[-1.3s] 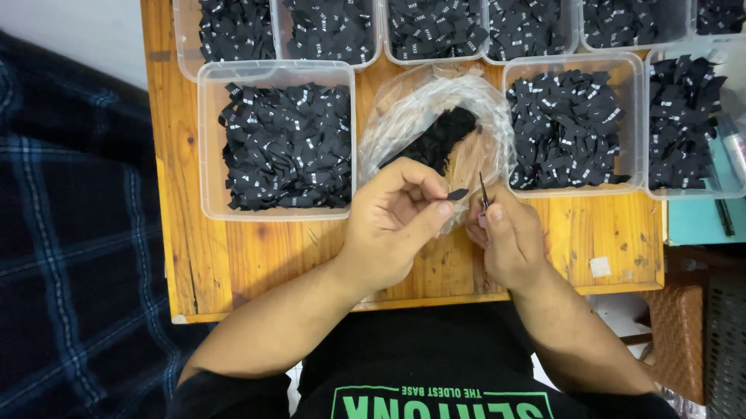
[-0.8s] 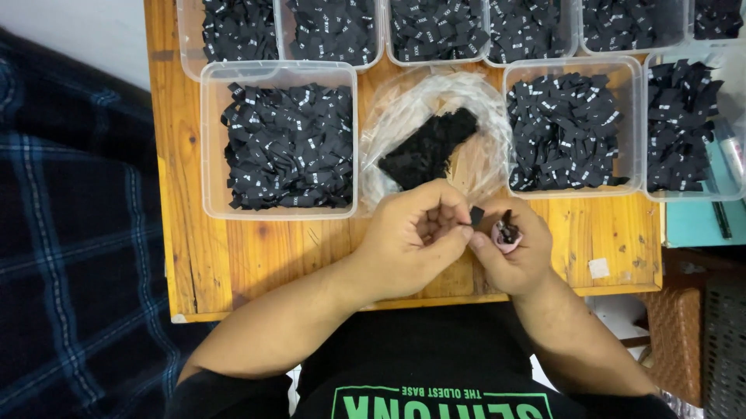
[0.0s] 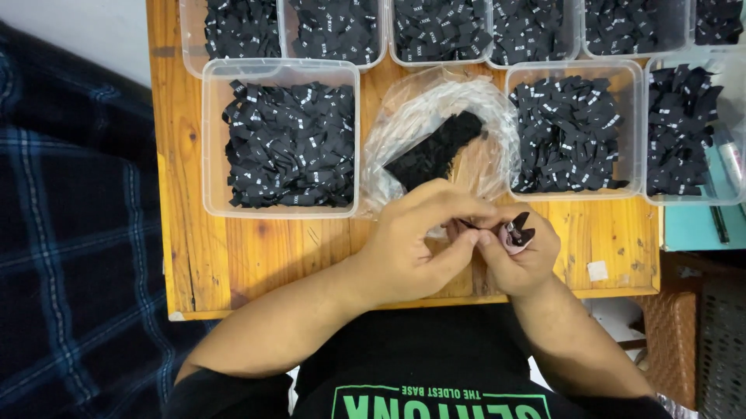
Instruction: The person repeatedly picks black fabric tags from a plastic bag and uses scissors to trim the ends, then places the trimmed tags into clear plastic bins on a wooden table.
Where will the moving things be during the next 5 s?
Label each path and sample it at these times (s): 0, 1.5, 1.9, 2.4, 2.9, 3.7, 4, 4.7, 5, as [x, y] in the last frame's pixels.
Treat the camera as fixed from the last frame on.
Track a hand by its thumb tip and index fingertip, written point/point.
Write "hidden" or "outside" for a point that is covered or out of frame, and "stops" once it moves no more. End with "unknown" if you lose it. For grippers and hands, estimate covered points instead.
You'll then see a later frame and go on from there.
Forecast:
small black fabric tag: [470, 225] [479, 220] [477, 220] [479, 215] [480, 219] [467, 206] [459, 194] stops
pink-handled thread scissors: [515, 234] [521, 226] [521, 224] [521, 219] [522, 223] [512, 223] [493, 219] [473, 210] [470, 209]
left hand: [481, 227]/[493, 209] [477, 219]/[481, 215] [476, 217]/[480, 215] [476, 216]/[480, 209] [480, 218]/[482, 216] [464, 207]/[465, 201] [452, 196]/[456, 192] [450, 191]/[458, 179] [450, 191]/[457, 183]
right hand: [476, 229]/[483, 223] [481, 216]/[489, 210] [481, 214]/[487, 209] [483, 211]/[487, 207] [479, 216]/[488, 212] [512, 227]/[477, 211] [503, 226]/[466, 225] [471, 218]/[451, 226] [470, 213]/[453, 223]

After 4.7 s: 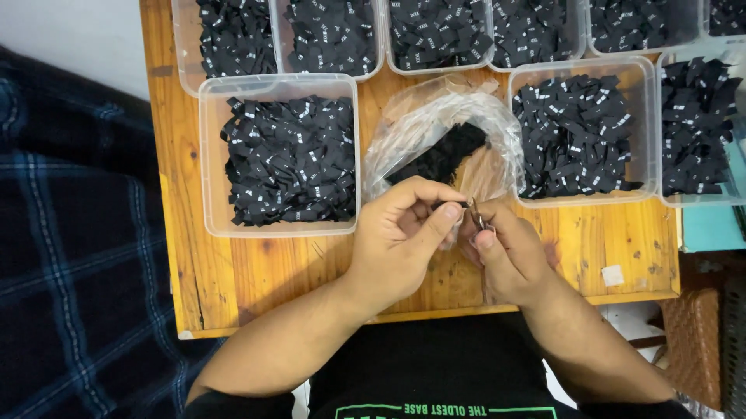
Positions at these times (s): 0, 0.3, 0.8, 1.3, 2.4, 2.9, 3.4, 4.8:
pink-handled thread scissors: [480, 222] [477, 222] [474, 218] [474, 220] [473, 218] [471, 217] [471, 217] [493, 209]
left hand: [455, 206]/[463, 193] [456, 206]/[462, 196] [456, 209]/[461, 201] [458, 208]/[462, 202] [459, 208]/[463, 204] [457, 209]/[462, 207] [460, 212]/[465, 210] [457, 201]/[464, 198]
right hand: [479, 232]/[458, 239] [477, 227]/[460, 236] [478, 225]/[460, 231] [478, 227]/[461, 234] [477, 224]/[456, 234] [478, 223]/[459, 237] [479, 222]/[457, 235] [500, 210]/[474, 227]

